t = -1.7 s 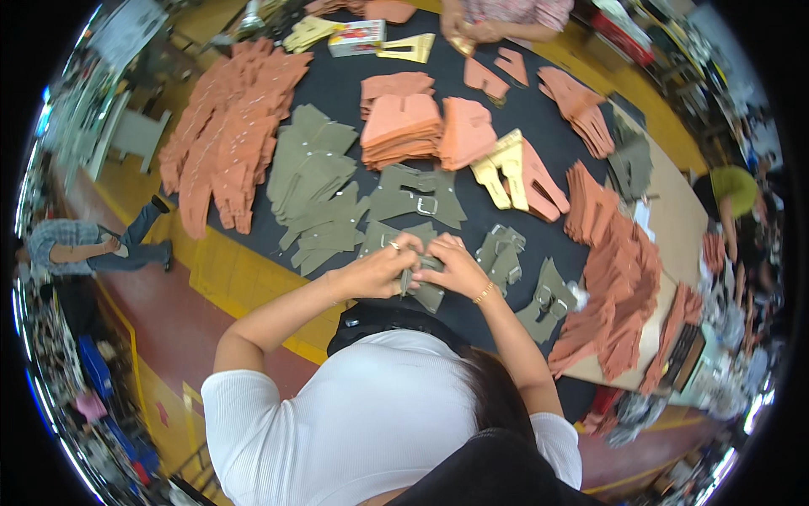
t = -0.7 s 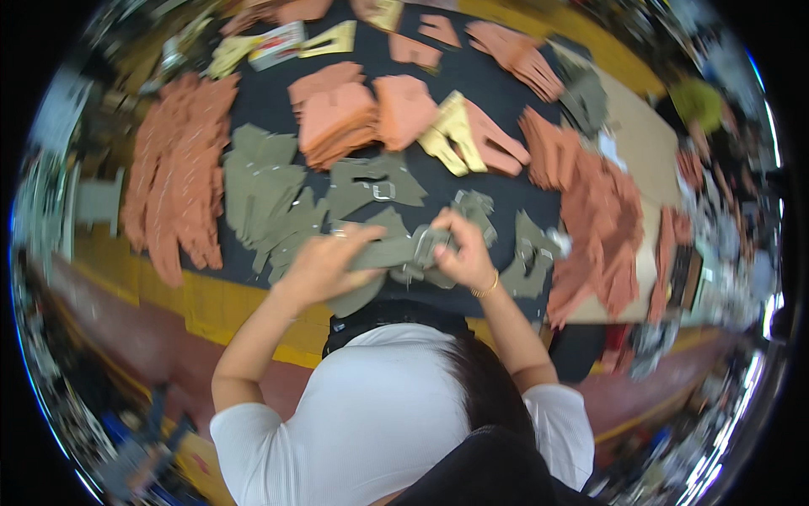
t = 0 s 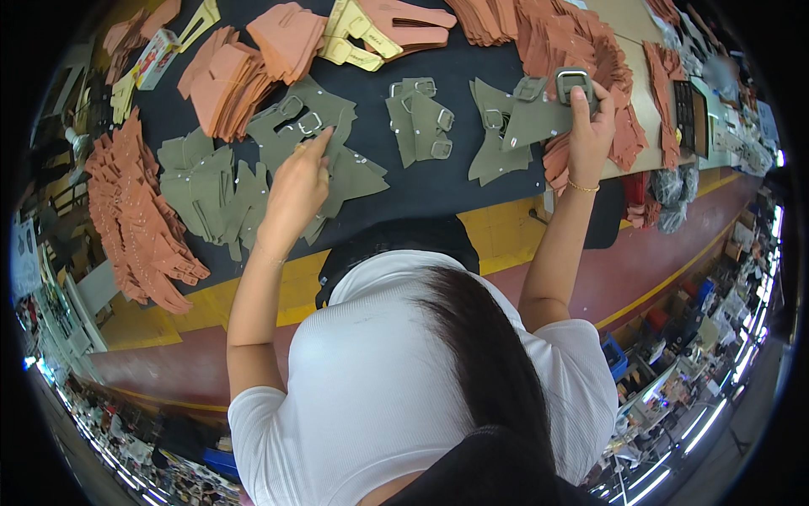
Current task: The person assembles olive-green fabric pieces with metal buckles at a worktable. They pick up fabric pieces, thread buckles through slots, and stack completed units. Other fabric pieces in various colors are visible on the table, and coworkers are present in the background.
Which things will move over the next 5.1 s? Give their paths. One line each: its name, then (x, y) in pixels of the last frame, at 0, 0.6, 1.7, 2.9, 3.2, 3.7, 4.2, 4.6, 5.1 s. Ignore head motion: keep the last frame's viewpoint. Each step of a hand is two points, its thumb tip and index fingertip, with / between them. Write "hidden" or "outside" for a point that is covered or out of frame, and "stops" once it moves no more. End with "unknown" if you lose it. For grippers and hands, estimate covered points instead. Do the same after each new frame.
olive-green fabric piece with metal buckle: (546, 111) (572, 121) (371, 175) (379, 203) (361, 208) (353, 194) (375, 221) (397, 241) (453, 276)
olive-green fabric piece with strap: (346, 171) (436, 131) (422, 124) stops
left hand: (326, 162)/(330, 131) (437, 145)/(447, 123) (368, 174)/(365, 154) (371, 186)/(372, 175) (343, 185)/(356, 159) (343, 164)/(353, 153) (376, 189)/(370, 185) (417, 227)/(409, 218) (470, 265)/(464, 255)
right hand: (574, 87)/(580, 83) (596, 108)/(602, 103) (392, 149)/(427, 143) (380, 196)/(372, 163) (376, 193)/(365, 156) (365, 187)/(356, 151) (372, 209)/(376, 187) (406, 256)/(417, 227) (467, 282)/(479, 266)

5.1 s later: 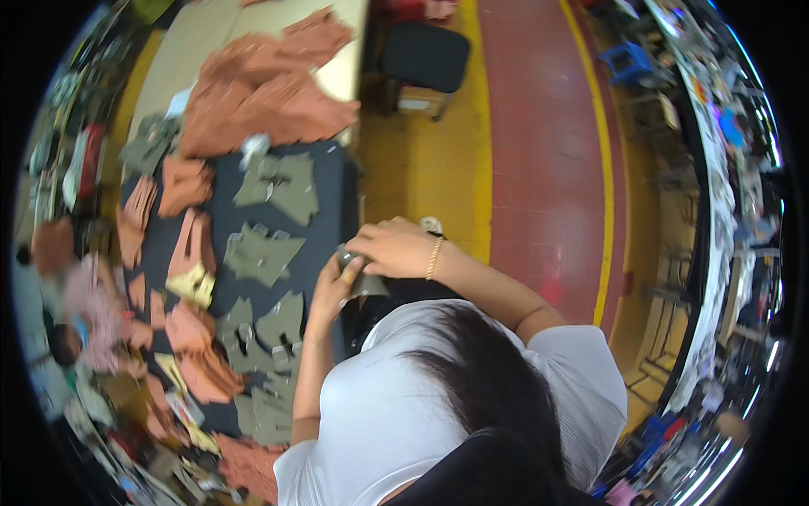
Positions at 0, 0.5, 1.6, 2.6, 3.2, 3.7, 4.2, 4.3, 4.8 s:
olive-green fabric piece with metal buckle: (363, 278) (453, 175) (398, 210) (377, 198) (421, 98) (419, 96) (397, 124) (396, 125) (406, 105)
left hand: (358, 258)/(359, 255) (458, 149)/(452, 156) (387, 178)/(389, 190) (365, 164)/(365, 184) (414, 67)/(405, 91) (413, 65)/(401, 89) (384, 98)/(380, 121) (383, 99)/(377, 122) (401, 77)/(390, 98)
right hand: (366, 270)/(357, 251) (473, 179)/(469, 158) (434, 198)/(420, 175) (674, 248)/(712, 321) (673, 43)/(702, 38) (674, 38)/(703, 33) (675, 50)/(709, 46) (675, 52)/(711, 48) (676, 54)/(711, 52)

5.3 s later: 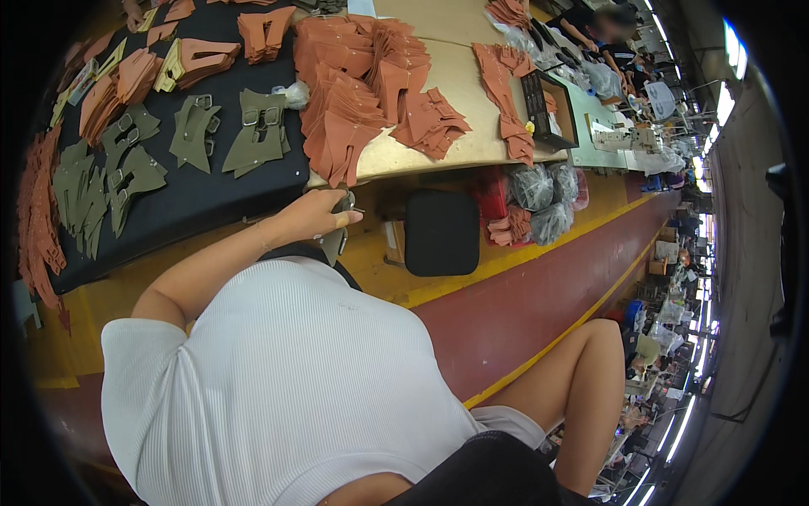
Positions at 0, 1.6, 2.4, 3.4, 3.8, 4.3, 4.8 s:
olive-green fabric piece with metal buckle: (336, 235) (331, 238) (328, 232) (317, 224) (318, 230) (314, 230) (304, 229)
left hand: (360, 216)/(336, 213) (354, 222)/(330, 217) (350, 218)/(332, 209) (335, 213)/(317, 206) (338, 216)/(319, 209) (332, 213)/(314, 210) (320, 208)/(301, 209)
right hand: outside outside outside (348, 495)/outside (333, 504)/outside stops

